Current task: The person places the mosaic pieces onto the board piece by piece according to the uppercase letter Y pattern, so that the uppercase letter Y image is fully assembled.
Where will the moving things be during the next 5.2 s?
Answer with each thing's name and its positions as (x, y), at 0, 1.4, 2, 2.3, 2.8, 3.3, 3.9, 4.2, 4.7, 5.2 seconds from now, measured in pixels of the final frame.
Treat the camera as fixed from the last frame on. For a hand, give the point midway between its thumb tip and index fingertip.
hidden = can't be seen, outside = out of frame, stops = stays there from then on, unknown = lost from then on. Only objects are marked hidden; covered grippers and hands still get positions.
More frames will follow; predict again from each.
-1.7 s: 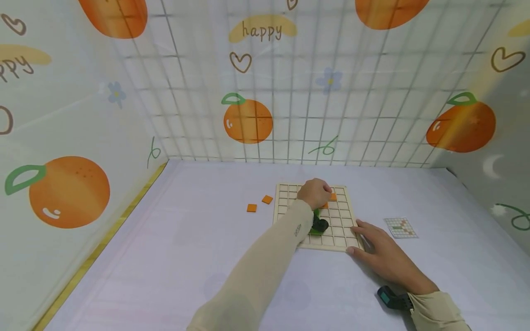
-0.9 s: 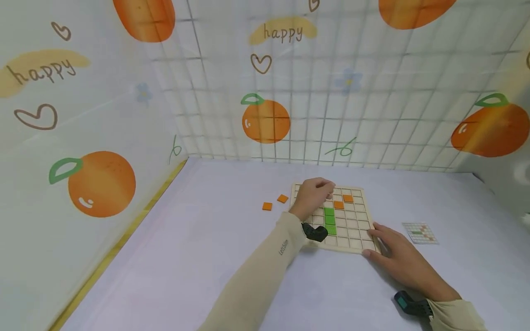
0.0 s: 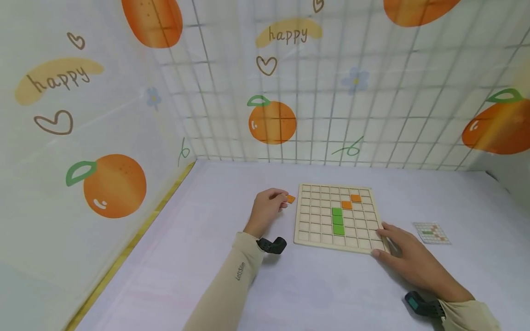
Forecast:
orange square mosaic tile: hidden (275, 207) (275, 207) (276, 206) (277, 202) (284, 200) (298, 201) (305, 199) (312, 199) (319, 198)
left hand: (284, 195) (272, 203) (272, 206) (272, 205) (273, 200) (279, 196) (296, 198) (303, 197) (311, 198) (318, 197)

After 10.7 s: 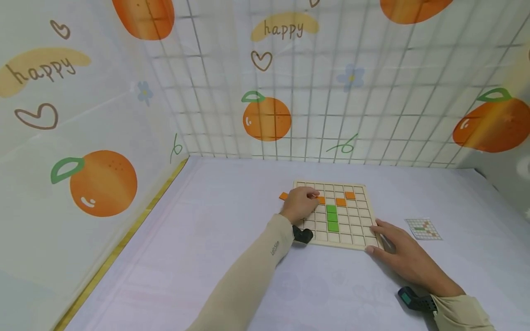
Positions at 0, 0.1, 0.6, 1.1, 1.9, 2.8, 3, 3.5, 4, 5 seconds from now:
orange square mosaic tile: (283, 196) (283, 196) (283, 196) (283, 196) (285, 196) (285, 195) (284, 196) (284, 197) (285, 195) (292, 187)
left hand: (317, 197) (317, 196) (298, 188) (280, 187) (282, 194) (281, 197) (280, 196) (280, 196) (281, 193) (290, 187)

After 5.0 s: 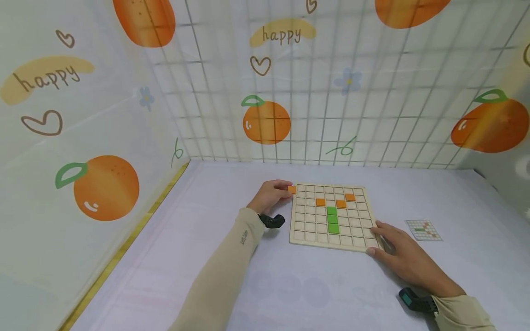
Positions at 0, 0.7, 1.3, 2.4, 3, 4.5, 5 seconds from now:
orange square mosaic tile: (291, 189) (301, 188) (307, 189) (311, 192) stops
left hand: (290, 190) (299, 188) (304, 190) stops

